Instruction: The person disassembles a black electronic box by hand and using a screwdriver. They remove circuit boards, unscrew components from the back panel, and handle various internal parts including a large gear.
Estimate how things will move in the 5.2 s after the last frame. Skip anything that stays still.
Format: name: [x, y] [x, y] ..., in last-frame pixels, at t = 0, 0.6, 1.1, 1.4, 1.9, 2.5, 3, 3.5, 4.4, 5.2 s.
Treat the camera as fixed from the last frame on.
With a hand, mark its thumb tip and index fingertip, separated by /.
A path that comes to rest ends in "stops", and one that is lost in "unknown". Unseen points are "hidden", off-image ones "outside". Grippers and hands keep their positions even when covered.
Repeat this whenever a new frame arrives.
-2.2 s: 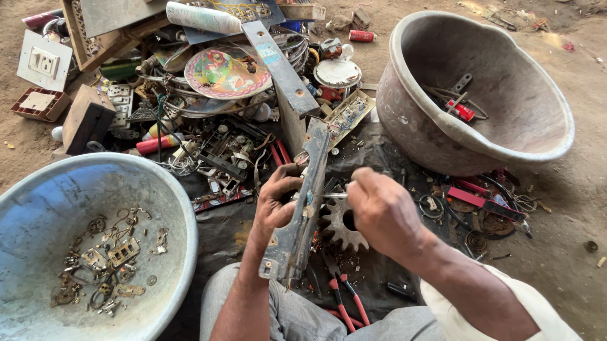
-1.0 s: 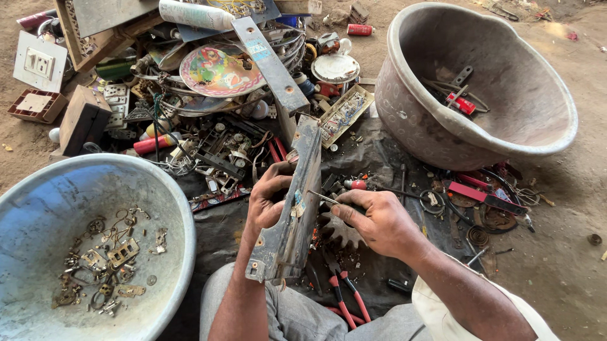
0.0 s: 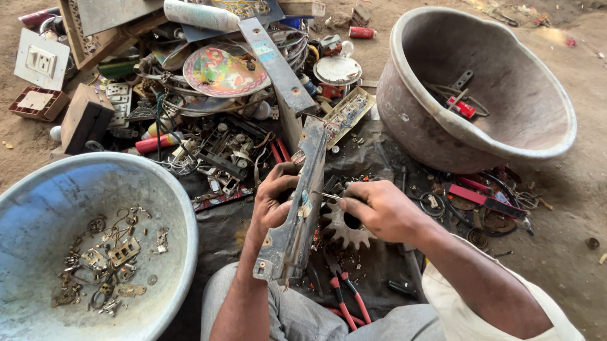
right hand: [343, 202]/[353, 200] [346, 201]/[355, 196] [343, 200]/[351, 179] [356, 199]/[353, 186] [356, 200]/[355, 187] [357, 200]/[356, 195] [347, 199]/[352, 187] [322, 194]/[318, 197] [318, 195]/[315, 199] [323, 193]/[319, 195]

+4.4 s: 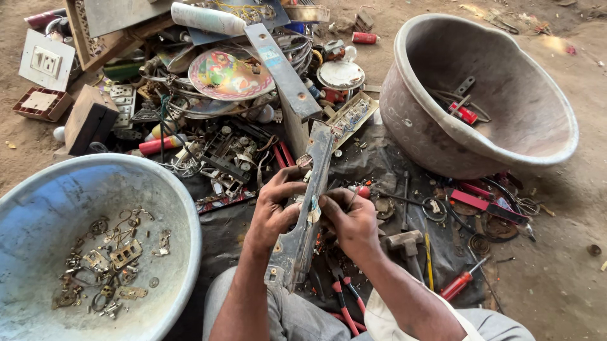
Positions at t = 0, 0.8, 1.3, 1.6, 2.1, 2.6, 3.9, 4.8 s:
black metal electronic box with hinged cover: [315, 184] [316, 181] [318, 182] [318, 183] [321, 181] [323, 181] [327, 180] [381, 179]
thin screwdriver with dark green handle: [352, 201] [347, 195] [347, 194] [346, 193] [348, 196] [350, 198] [358, 199] [453, 218]
green circuit board with components: hidden hidden hidden hidden hidden hidden [304, 208] [357, 230]
left hand: [302, 210]/[311, 184] [310, 210]/[312, 188] [312, 211]/[314, 188] [311, 211]/[314, 188] [311, 211]/[315, 190] [313, 211]/[316, 190] [315, 205]/[317, 189] [358, 215]/[345, 198]
right hand: [321, 199]/[318, 203] [326, 197]/[322, 199] [328, 197]/[325, 197] [328, 195]/[323, 197] [331, 196]/[327, 194] [332, 194]/[326, 201] [337, 197]/[334, 196] [438, 232]/[424, 195]

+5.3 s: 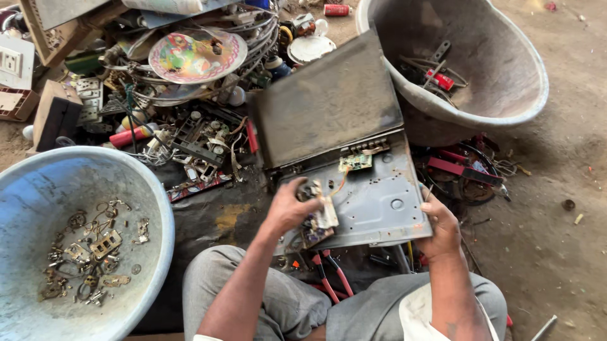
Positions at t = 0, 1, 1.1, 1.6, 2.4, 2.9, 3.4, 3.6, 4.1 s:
black metal electronic box with hinged cover: [346, 156] [309, 150] [311, 155] [311, 155] [311, 155] [311, 155] [311, 155] [311, 155] [303, 149]
thin screwdriver with dark green handle: [429, 197] [334, 236] [334, 234] [347, 246] [368, 265] stops
green circuit board with components: [318, 216] [324, 163] [323, 159] [281, 177] [283, 167] [300, 167] [302, 162] [304, 156] [305, 157]
left hand: [321, 203]/[303, 178] [352, 192]/[336, 154] [341, 180]/[332, 152] [275, 182]/[264, 170] [275, 178]/[261, 165] [290, 179]/[276, 175] [292, 179]/[278, 176] [309, 179]/[300, 176] [355, 206]/[339, 165]
right hand: [427, 205]/[408, 180] [329, 238]/[327, 225] [327, 237]/[324, 221] [327, 246]/[325, 230] [326, 153]/[320, 144] [322, 140]/[319, 143] [325, 141]/[327, 140] [326, 152]/[327, 153] [316, 150]/[322, 154]

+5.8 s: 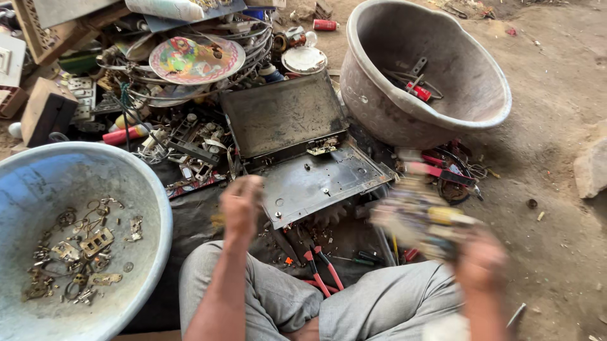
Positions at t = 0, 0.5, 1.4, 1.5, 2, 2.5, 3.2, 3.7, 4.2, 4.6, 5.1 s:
black metal electronic box with hinged cover: [302, 152] [303, 154] [267, 191] [269, 190] [285, 184] [281, 184] [279, 187] [281, 143] [275, 108] [320, 109] [277, 132]
left hand: [258, 183]/[262, 182] [271, 198]/[266, 193] [191, 209]/[195, 192] [186, 208]/[191, 191] [212, 220]/[208, 209] [318, 220]/[308, 193] [311, 272]/[309, 233] [273, 156]/[262, 149] [185, 73]/[181, 54] [182, 89]/[193, 64] [227, 138]/[239, 127]
right hand: [466, 234]/[466, 232] [472, 242]/[483, 229] [328, 264]/[323, 254] [331, 262]/[322, 261] [347, 232]/[341, 232] [347, 234]/[344, 233] [342, 239]/[333, 231] [350, 208]/[344, 201] [418, 144]/[395, 126] [406, 73]/[412, 61] [261, 69]/[277, 45]

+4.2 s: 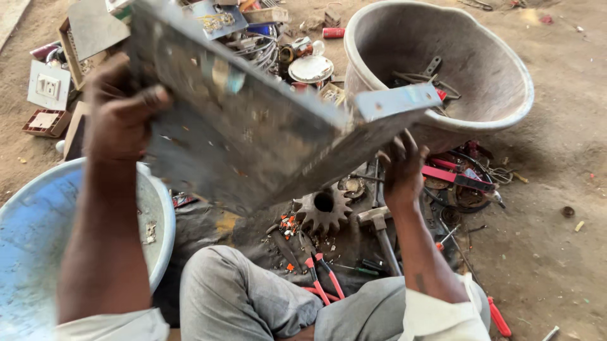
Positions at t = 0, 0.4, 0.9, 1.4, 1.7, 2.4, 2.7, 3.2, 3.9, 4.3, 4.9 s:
black metal electronic box with hinged cover: [270, 118] [314, 117] [278, 141] [267, 193] [279, 179] [295, 168] stops
thin screwdriver with dark green handle: [360, 270] [360, 270] [360, 270] [360, 270] [360, 270] [360, 270] [360, 270] [360, 270] [360, 270] [360, 270] [339, 238]
left hand: [170, 93]/[169, 76] [184, 106]/[195, 83] [234, 149]/[247, 137] [231, 175]/[248, 163] [239, 175]/[257, 165] [210, 174]/[220, 179] [236, 174]/[225, 162] stops
right hand: [423, 148]/[403, 130] [391, 76]/[404, 63] [251, 83]/[270, 59] [235, 151]/[242, 141] [261, 172]/[268, 139] [330, 195]/[320, 166] [328, 197]/[318, 165] [348, 260]/[355, 251] [354, 265]/[352, 257] [413, 220]/[418, 218] [368, 270]/[370, 270]

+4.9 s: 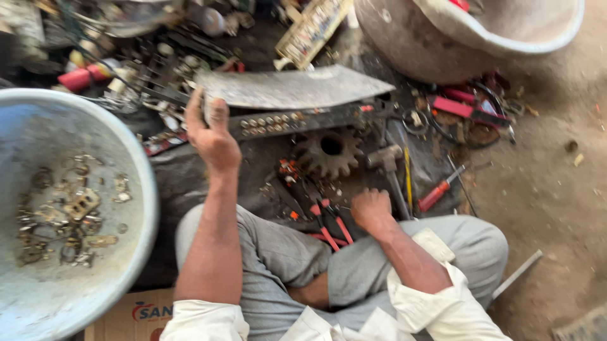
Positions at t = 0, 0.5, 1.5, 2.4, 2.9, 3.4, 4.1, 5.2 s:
thin screwdriver with dark green handle: [347, 182] [329, 151] [306, 149] [310, 136] [318, 139] [314, 135] [313, 137] [319, 140]
left hand: [216, 102]/[202, 88] [229, 108]/[210, 96] [236, 114]/[216, 99] [246, 106]/[224, 92] [254, 107]/[231, 93] stops
right hand: [362, 206]/[364, 204] [331, 158]/[329, 150] [308, 152]/[307, 142] [320, 145]/[321, 138] [321, 139]/[320, 143] [329, 147]/[325, 131] [330, 149]/[327, 134] [319, 142]/[331, 149]

